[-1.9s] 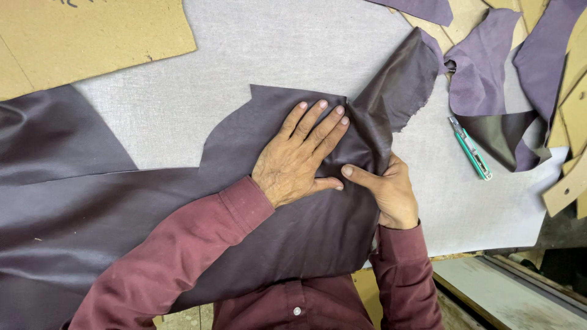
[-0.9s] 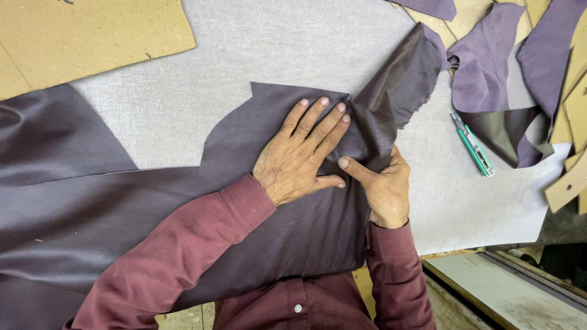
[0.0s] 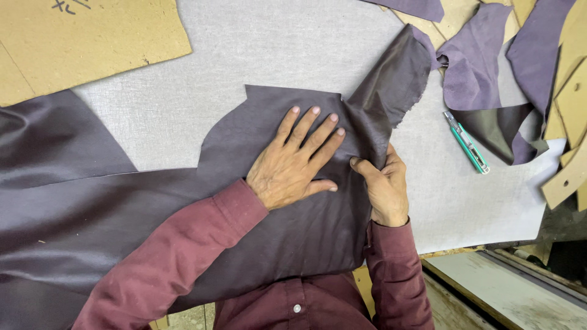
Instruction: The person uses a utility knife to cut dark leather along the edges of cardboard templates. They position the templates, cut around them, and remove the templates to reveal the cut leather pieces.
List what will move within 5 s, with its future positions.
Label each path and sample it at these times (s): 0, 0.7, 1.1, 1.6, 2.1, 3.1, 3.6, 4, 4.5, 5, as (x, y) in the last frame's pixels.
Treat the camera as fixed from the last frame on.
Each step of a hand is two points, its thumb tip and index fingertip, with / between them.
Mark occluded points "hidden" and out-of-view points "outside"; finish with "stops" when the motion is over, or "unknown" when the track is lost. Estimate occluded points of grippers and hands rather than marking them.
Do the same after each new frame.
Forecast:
large dark leather hide: (194, 215) (184, 206) (188, 207) (158, 206) (162, 197) (172, 204) (183, 211) (176, 200) stops
long curved purple and dark leather offcut: (493, 119) (493, 119) (493, 119) (493, 119) (493, 119) (493, 119) (493, 119) (504, 122) (510, 117) (514, 131)
left hand: (336, 192)/(338, 132) (327, 204)/(333, 157) (374, 204)/(375, 134) (412, 118)/(435, 67) (351, 145)/(358, 91) (349, 174)/(341, 106) (393, 226)/(397, 170) (370, 159)/(370, 95) (373, 189)/(375, 138) (373, 188)/(374, 139)
right hand: (355, 162)/(360, 139) (370, 148)/(378, 131) (422, 92)/(438, 62) (350, 182)/(354, 164) (352, 119)/(393, 76) (440, 167)/(452, 161) (428, 113)/(443, 92) (418, 69)/(447, 58) (424, 102)/(425, 91) (455, 108)/(430, 96)

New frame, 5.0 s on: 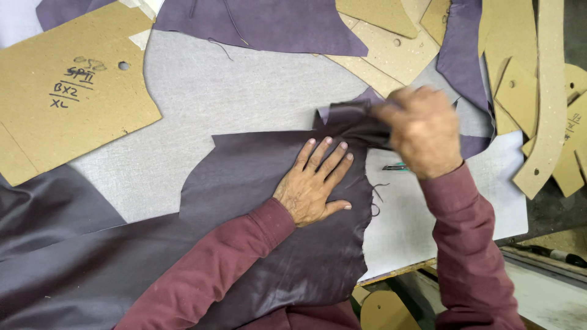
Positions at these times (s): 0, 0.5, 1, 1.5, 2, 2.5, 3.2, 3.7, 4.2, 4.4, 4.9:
cardboard template with white taped tip: (66, 96) (66, 96) (66, 96) (66, 96) (66, 96) (66, 96) (66, 96) (70, 86) (174, 170) (236, 187) (255, 193)
green utility knife: (399, 168) (399, 168) (399, 168) (402, 215) (413, 212) (420, 213) (425, 211) (428, 221) (424, 220) (392, 257) (316, 267)
long curved purple and dark leather offcut: (459, 133) (426, 134) (381, 2) (423, 47) stops
left hand: (349, 206)/(342, 161) (353, 193)/(347, 141) (358, 184)/(351, 129) (378, 136)/(359, 78) (293, 203)/(265, 150) (362, 208)/(333, 151) (134, 146)/(56, 128) (53, 126)/outside (99, 217)/(87, 202) (180, 216)/(174, 201) (213, 228)/(185, 199)
right hand: (396, 123)/(371, 116) (400, 133)/(404, 109) (404, 32)/outside (404, 227)/(415, 208) (423, 217)/(426, 206) (425, 216)/(430, 206) (425, 209)/(430, 203) (428, 211)/(434, 206) (425, 215)/(434, 204) (368, 232)/(389, 211) (310, 241)/(320, 219)

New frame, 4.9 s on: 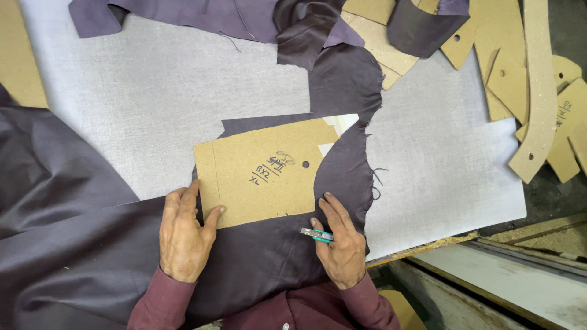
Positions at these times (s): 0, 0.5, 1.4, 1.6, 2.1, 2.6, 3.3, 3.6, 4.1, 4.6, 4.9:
cardboard template with white taped tip: (261, 172) (272, 169) (272, 170) (271, 170) (243, 176) (265, 170) (275, 169) stops
green utility knife: (319, 235) (323, 224) (318, 226) (322, 230) (291, 319) (299, 305) (313, 247) (315, 248) (318, 250) (314, 246) (341, 245)
left hand: (221, 208)/(196, 180) (223, 200)/(204, 166) (224, 206)/(210, 162) (223, 210)/(206, 166) (226, 221)/(210, 177) (226, 221)/(210, 178) (235, 220)/(212, 174) (236, 218)/(214, 172) (236, 220)/(218, 173) (236, 211)/(216, 170) (236, 206)/(217, 167)
right hand: (313, 221)/(322, 200) (319, 210)/(323, 196) (320, 209)/(322, 196) (321, 215)/(326, 197) (291, 273)/(286, 259) (303, 257)/(303, 245) (309, 231)/(324, 208) (312, 231)/(325, 208) (314, 231)/(324, 208) (312, 229)/(323, 206) (334, 234)/(351, 208)

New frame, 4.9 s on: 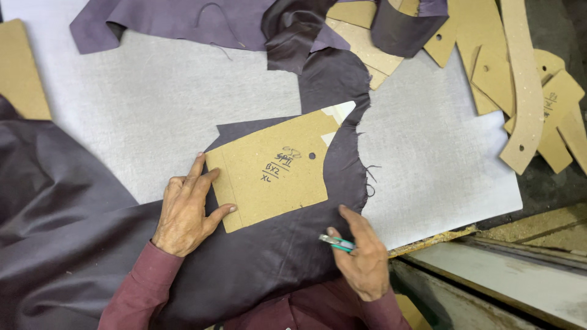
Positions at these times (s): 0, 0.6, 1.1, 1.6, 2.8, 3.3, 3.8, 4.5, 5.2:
green utility knife: (339, 243) (375, 208) (306, 221) (283, 237) (297, 217) (334, 207) (363, 199) (361, 110) (364, 135)
left hand: (234, 209)/(215, 172) (223, 239)/(178, 203) (240, 209)/(249, 173) (250, 194)/(263, 154) (246, 223)/(272, 150) (243, 204)/(270, 157) (236, 196)/(264, 158) (308, 168)/(335, 118) (306, 166)/(339, 113)
right hand: (331, 232)/(346, 206) (376, 215)/(374, 201) (315, 228)/(301, 209) (284, 244)/(278, 224) (258, 241)/(235, 226) (295, 228)/(279, 214) (369, 203)/(361, 193) (365, 114)/(367, 106) (359, 126)/(368, 121)

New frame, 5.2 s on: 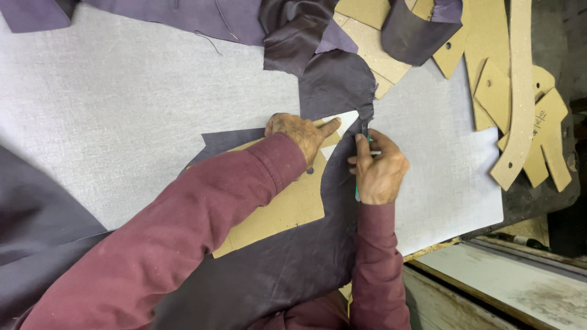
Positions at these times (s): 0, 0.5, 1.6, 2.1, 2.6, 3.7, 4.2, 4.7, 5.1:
green utility knife: (363, 147) (361, 126) (331, 228) (321, 178) (258, 139) (400, 137) (239, 246) (225, 242) (225, 251)
left hand: (298, 176)/(336, 118) (297, 174)/(341, 117) (301, 162)/(340, 113) (287, 213)/(268, 174) (291, 210)/(271, 183) (280, 216)/(265, 178) (256, 152)/(281, 140) (282, 142)/(286, 139) (310, 135)/(286, 145)
right hand: (359, 138)/(368, 132) (353, 130)/(360, 133) (333, 244)/(333, 227) (314, 178)/(311, 169) (222, 167)/(198, 155) (391, 136)/(392, 128) (234, 244)/(237, 228) (218, 236)/(224, 221) (203, 196)/(206, 186)

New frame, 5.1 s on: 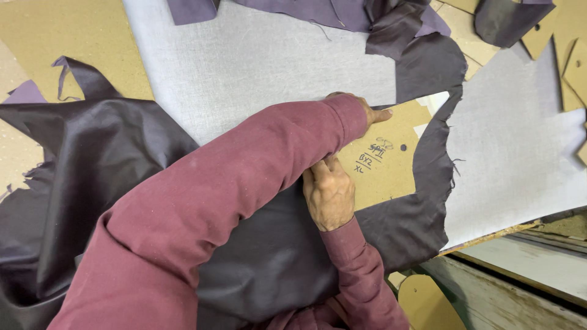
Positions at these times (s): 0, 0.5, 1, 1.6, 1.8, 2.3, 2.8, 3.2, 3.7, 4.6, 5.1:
large dark leather hide: (252, 243) (252, 243) (252, 243) (252, 243) (252, 243) (252, 243) (252, 243) (252, 243) (252, 243) (240, 229) (298, 216)
cardboard template with white taped tip: (369, 160) (369, 160) (369, 160) (369, 160) (365, 162) (452, 172) (449, 171) (424, 162) (271, 125) (78, 118) (78, 118)
green utility knife: (332, 215) (329, 226) (327, 236) (413, 206) (413, 208) (450, 246) (447, 248) (436, 241) (392, 186) (460, 187) (556, 97)
dark leather panel with pointed tip: hidden hidden hidden hidden hidden (351, 157) (290, 122) (295, 121) (243, 106) (86, 61) (86, 61)
left hand: (398, 115)/(365, 127) (385, 123)/(364, 127) (369, 132)/(368, 123) (316, 160)/(308, 129) (320, 171)/(305, 136) (315, 155)/(298, 150) (253, 111)/(229, 90) (243, 120)/(225, 95) (229, 110)/(178, 41) (202, 223)/(187, 198) (256, 159)/(244, 157)
right hand: (307, 168)/(310, 158) (301, 177)/(303, 164) (327, 251)/(329, 232) (389, 199)/(423, 181) (389, 198)/(413, 179) (459, 206)/(462, 205) (455, 208)/(461, 205) (445, 199)/(446, 190) (369, 172)/(372, 157) (437, 180)/(449, 179) (548, 87)/(554, 90)

